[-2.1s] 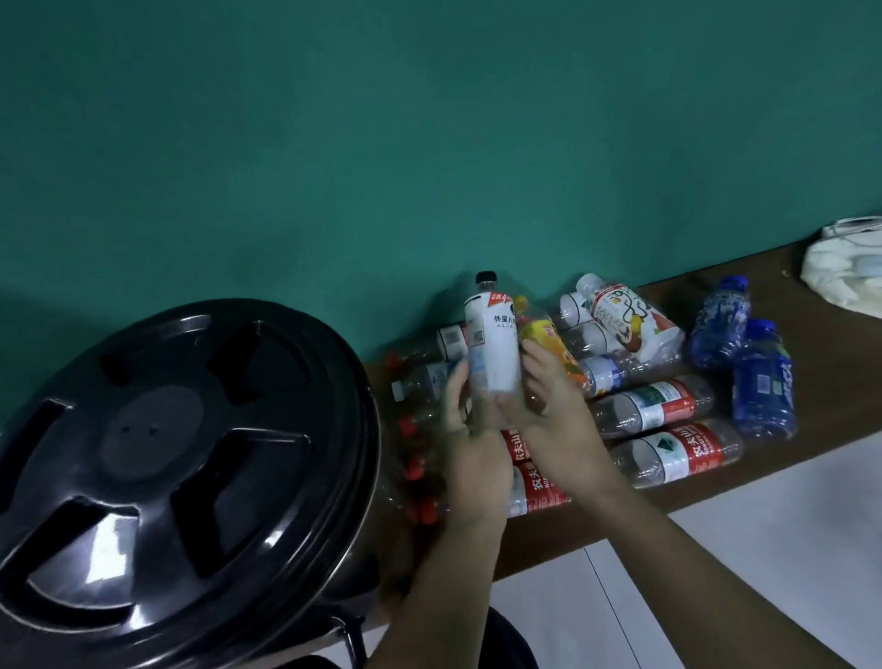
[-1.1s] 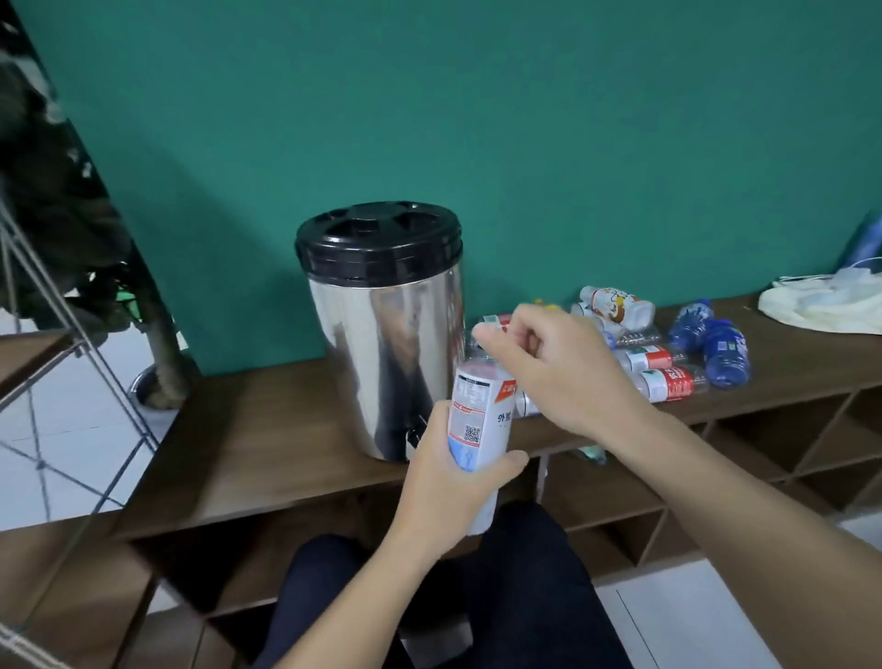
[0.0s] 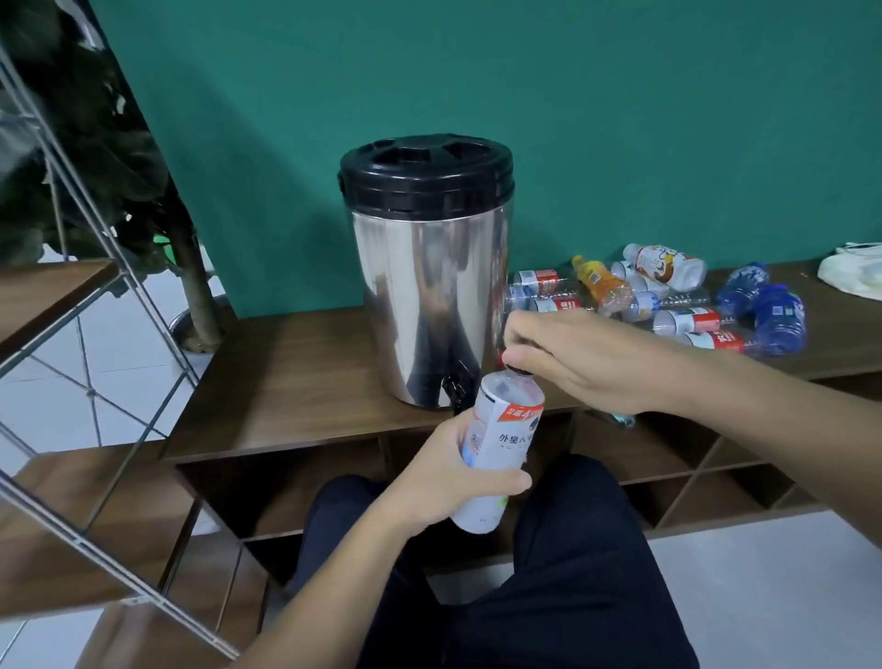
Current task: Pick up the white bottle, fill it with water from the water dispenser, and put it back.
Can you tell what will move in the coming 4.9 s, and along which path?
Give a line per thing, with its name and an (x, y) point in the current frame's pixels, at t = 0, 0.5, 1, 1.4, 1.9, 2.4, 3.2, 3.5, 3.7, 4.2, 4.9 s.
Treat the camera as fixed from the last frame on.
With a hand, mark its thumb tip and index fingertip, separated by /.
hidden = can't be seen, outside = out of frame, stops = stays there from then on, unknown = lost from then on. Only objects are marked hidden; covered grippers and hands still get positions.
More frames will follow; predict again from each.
white-labeled plastic bottle: (498, 444) (495, 463) (496, 468) (489, 480) (481, 484) (467, 488) (460, 476) stops
black bottle cap: hidden hidden (523, 400) (509, 411) (523, 393) (517, 396) hidden hidden hidden (517, 397) (517, 397)
black dispenser tap lever: (462, 375) (462, 375) (462, 375) (462, 375) (462, 375) (462, 375) (465, 370) (481, 385) (482, 384) stops
left hand: (526, 480)/(519, 443) (524, 490)/(507, 446) (526, 497)/(505, 450) (515, 510)/(506, 466) (493, 524)/(486, 474) (478, 531)/(469, 481) (478, 524)/(460, 477) stops
right hand: (504, 348)/(538, 366) (520, 381)/(539, 395) (494, 402)/(541, 411) (504, 418)/(495, 408) (517, 403)/(516, 386) (516, 401)/(511, 376) (469, 368)/(466, 387) (491, 388)/(472, 384) (488, 378)/(476, 391) (477, 451)/(471, 442) (479, 505)/(471, 473)

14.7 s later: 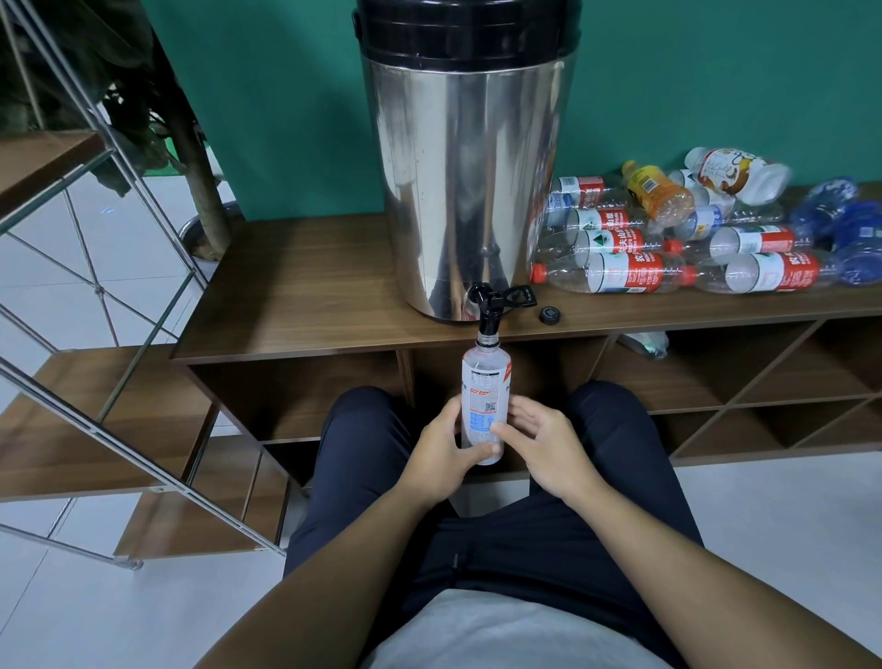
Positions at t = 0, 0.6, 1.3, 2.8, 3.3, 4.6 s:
right hand: (497, 427)/(493, 396) (496, 427)/(491, 396) (498, 427)/(494, 395) (530, 365)/(528, 353) (529, 271)/(510, 302) (503, 281)/(500, 298)

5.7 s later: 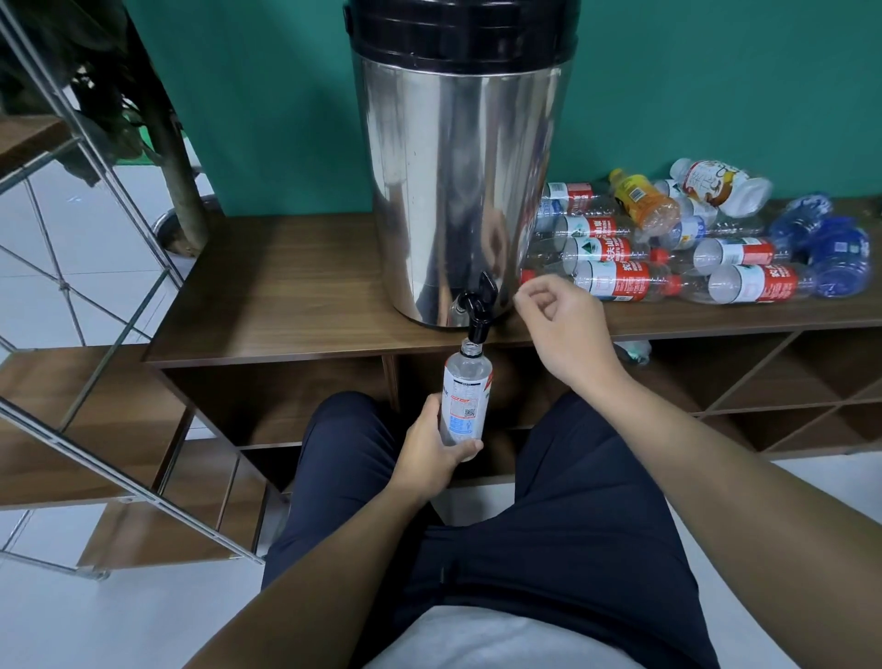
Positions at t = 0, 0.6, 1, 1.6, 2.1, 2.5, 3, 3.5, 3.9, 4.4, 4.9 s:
white-labeled plastic bottle: (464, 401) (467, 407) (477, 412) (449, 396) (408, 386) (391, 381) (374, 372) (330, 331) (290, 295) (282, 270) (276, 259)
black bottle cap: hidden (534, 328) (499, 360) (463, 338) (409, 327) (379, 316) (354, 302) (303, 257) (259, 225) (242, 189) (235, 176)
left hand: (479, 445)/(459, 403) (477, 451)/(459, 409) (487, 457)/(470, 409) (459, 442)/(445, 385) (426, 433)/(405, 381) (413, 429)/(389, 374) (400, 420)/(369, 364) (359, 380)/(328, 330) (325, 339)/(291, 299) (320, 315)/(282, 276) (310, 301)/(278, 261)
right hand: (521, 293)/(521, 299) (529, 336)/(526, 325) (500, 368)/(487, 354) (450, 348)/(453, 333) (401, 335)/(398, 320) (364, 329)/(374, 313) (307, 308)/(405, 306) (293, 265)/(322, 257) (280, 242)/(242, 218) (231, 206)/(243, 191) (215, 189)/(259, 187)

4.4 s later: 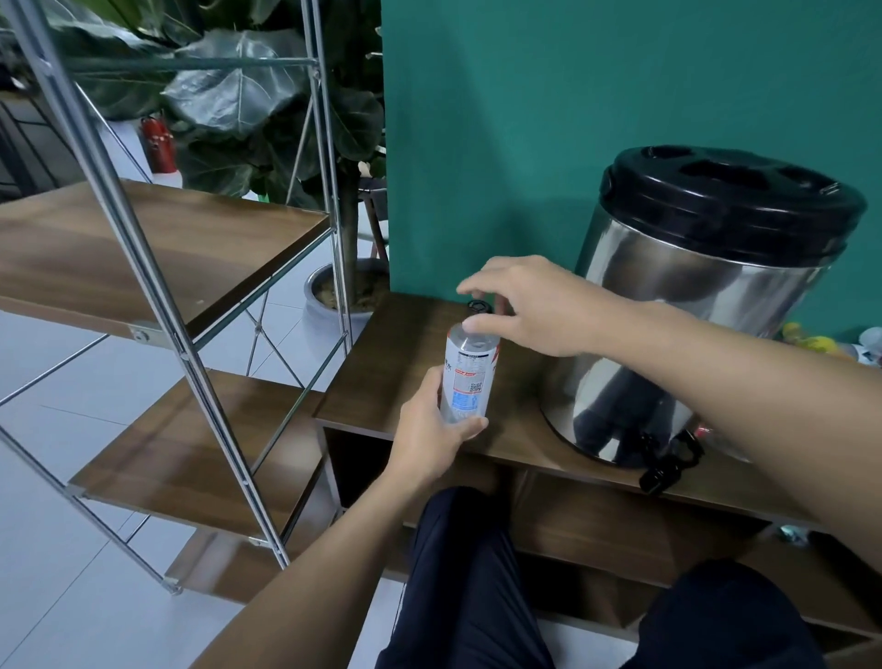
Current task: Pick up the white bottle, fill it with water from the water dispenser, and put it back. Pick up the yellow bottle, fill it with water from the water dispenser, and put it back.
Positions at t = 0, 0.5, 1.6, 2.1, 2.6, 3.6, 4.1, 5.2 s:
white-labeled plastic bottle: (469, 371) (459, 357) (452, 345) stops
black bottle cap: (478, 308) (467, 291) (460, 282) stops
yellow plastic bottle: (816, 345) (816, 345) (816, 345) (816, 345) (816, 345) (826, 361) (850, 357) (762, 517)
left hand: (488, 419)/(460, 373) (476, 400)/(454, 356) (468, 389)/(446, 346) (465, 379)/(416, 338) (616, 388)/(641, 402) (857, 360)/(847, 353) outside/(863, 340) (845, 574)/(821, 529)
right hand: (465, 320)/(468, 304) (447, 299)/(476, 300) (439, 283)/(482, 298) (463, 302)/(491, 292) (693, 384)/(663, 379) (881, 366)/outside outside (854, 434)/outside

